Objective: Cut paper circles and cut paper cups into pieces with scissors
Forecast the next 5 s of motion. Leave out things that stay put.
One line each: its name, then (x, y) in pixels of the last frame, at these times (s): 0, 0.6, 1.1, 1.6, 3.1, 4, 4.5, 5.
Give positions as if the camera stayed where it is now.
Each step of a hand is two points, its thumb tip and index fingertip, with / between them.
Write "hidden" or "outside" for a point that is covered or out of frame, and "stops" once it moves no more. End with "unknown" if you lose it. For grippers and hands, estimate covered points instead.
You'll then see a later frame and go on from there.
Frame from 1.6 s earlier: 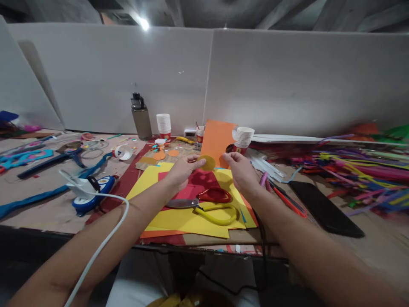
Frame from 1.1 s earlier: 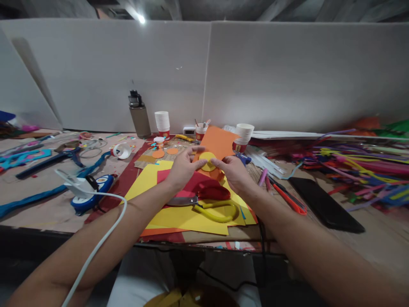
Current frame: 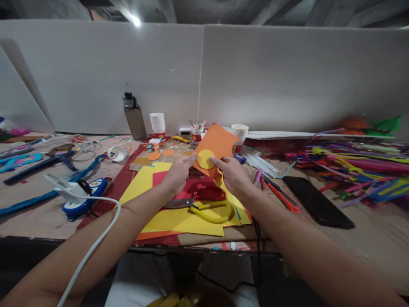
yellow paper circle: (206, 159) (204, 160) (167, 135) (158, 132) (184, 143) stops
orange paper sheet: (215, 147) (215, 146) (171, 123) (164, 119) (195, 127) (196, 130) stops
scissors with yellow and red handles: (197, 203) (197, 203) (197, 203) (196, 203) (209, 163) hidden hidden (208, 164)
left hand: (198, 153)/(205, 159) (208, 162)/(208, 158) (171, 137)/(166, 135) (161, 133)/(156, 133) (187, 145)/(183, 142) (189, 146)/(185, 139) stops
right hand: (208, 158)/(213, 162) (207, 159)/(211, 163) (202, 176)/(202, 173) (209, 210)/(195, 201) (201, 169)/(200, 162) unknown

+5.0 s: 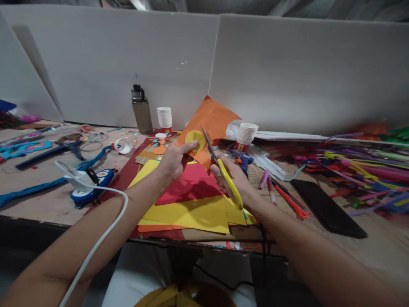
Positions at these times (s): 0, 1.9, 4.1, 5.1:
yellow paper circle: (195, 141) (198, 144) (198, 151) (198, 151)
orange paper sheet: (208, 126) (215, 132) (216, 146) (216, 146)
left hand: (198, 143)/(195, 138) (202, 149)/(203, 140) (200, 155)/(201, 146) (201, 155)/(202, 146)
right hand: (210, 166)/(212, 169) (210, 167)/(214, 169) (212, 172)/(216, 175) (213, 174)/(214, 175)

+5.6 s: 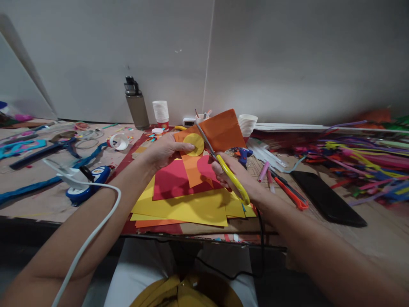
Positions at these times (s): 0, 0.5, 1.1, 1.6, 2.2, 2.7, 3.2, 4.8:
yellow paper circle: (194, 144) (191, 146) (187, 148) (186, 149) (188, 155) (195, 162) (202, 159) (207, 142)
orange paper sheet: (212, 138) (209, 140) (203, 146) (202, 147) (201, 155) (189, 168) (199, 153) (203, 135)
scissors with yellow and red handles: (218, 157) (216, 160) (214, 163) (213, 163) (212, 166) (226, 152) (227, 145) (234, 137)
left hand: (197, 149)/(199, 139) (195, 150)/(198, 143) (188, 153)/(190, 146) (187, 155)/(190, 146) (190, 160)/(190, 153) (196, 166)/(192, 164) (202, 163)/(202, 160) (211, 141)/(207, 143)

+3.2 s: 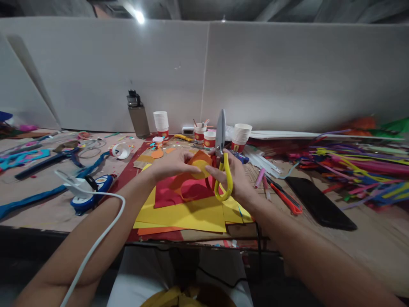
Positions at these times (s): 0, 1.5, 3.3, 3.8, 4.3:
yellow paper circle: (201, 168) (205, 152) (201, 133) stops
orange paper sheet: (197, 162) (200, 146) (193, 128) stops
scissors with yellow and red handles: (222, 155) (229, 147) hidden (215, 152) (216, 151)
left hand: (200, 171)/(201, 169) (208, 151)/(205, 152) (202, 131)/(202, 137) stops
right hand: (206, 166)/(210, 156) (214, 153)/(219, 144) unknown

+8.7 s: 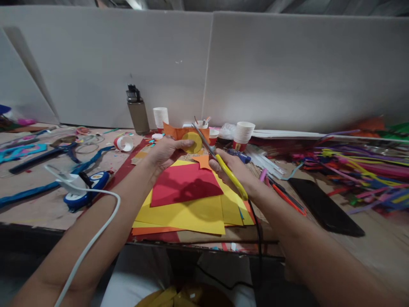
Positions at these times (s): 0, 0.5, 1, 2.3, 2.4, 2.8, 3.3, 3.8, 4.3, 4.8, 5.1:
yellow paper circle: (192, 142) (193, 144) (191, 146) (199, 168) (202, 174) (212, 158) (205, 152) (178, 134) (192, 143) stops
orange paper sheet: (186, 134) (187, 136) (185, 136) (194, 152) (199, 155) (220, 142) (212, 138) (174, 121) (190, 125) (193, 125) (195, 120)
scissors with yellow and red handles: (216, 156) (215, 157) (214, 159) (224, 154) (219, 158) (237, 149) (232, 150) (211, 165) (215, 159) stops
left hand: (194, 142)/(191, 138) (194, 145)/(193, 138) (193, 146)/(194, 139) (196, 161)/(195, 149) unknown
right hand: (208, 161)/(213, 166) (208, 163)/(212, 167) (207, 167)/(214, 169) (209, 164)/(212, 150) (207, 170)/(206, 154) (217, 156)/(225, 149) (215, 156)/(220, 148) (202, 172)/(207, 171) (205, 167)/(209, 169) (205, 164)/(210, 169) (206, 163)/(212, 171)

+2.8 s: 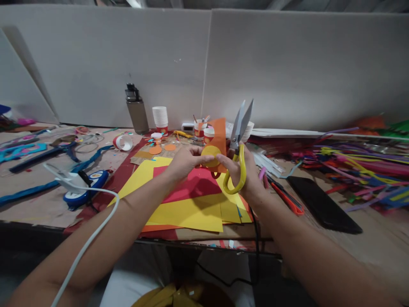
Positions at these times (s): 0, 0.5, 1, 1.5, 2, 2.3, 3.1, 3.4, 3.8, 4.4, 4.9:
yellow paper circle: (211, 156) (204, 150) (177, 133) (191, 141) (192, 142) (193, 141) (192, 141) (196, 145) stops
orange paper sheet: (219, 141) (210, 136) (173, 119) (188, 123) (192, 124) (193, 118) (191, 123) (195, 126) stops
scissors with yellow and red handles: (236, 148) (230, 148) (209, 163) (213, 157) (214, 156) (213, 156) (212, 157) (214, 156) (215, 157) stops
left hand: (214, 158)/(210, 159) (211, 149)/(208, 149) (183, 130)/(176, 132) (198, 138)/(192, 139) (199, 139)/(195, 139) (200, 140)/(197, 139) (200, 139)/(195, 139) (204, 143)/(200, 142) (202, 142)/(199, 142) (201, 146)/(198, 143) (204, 143)/(199, 142)
right hand: (216, 154)/(223, 147) (213, 154)/(219, 146) (201, 170)/(205, 169) (203, 165)/(208, 167) (204, 162)/(209, 167) (205, 161)/(211, 169) (204, 163)/(208, 168) (206, 162)/(211, 168) (205, 161)/(210, 167) (205, 164)/(205, 160) (208, 162)/(204, 158)

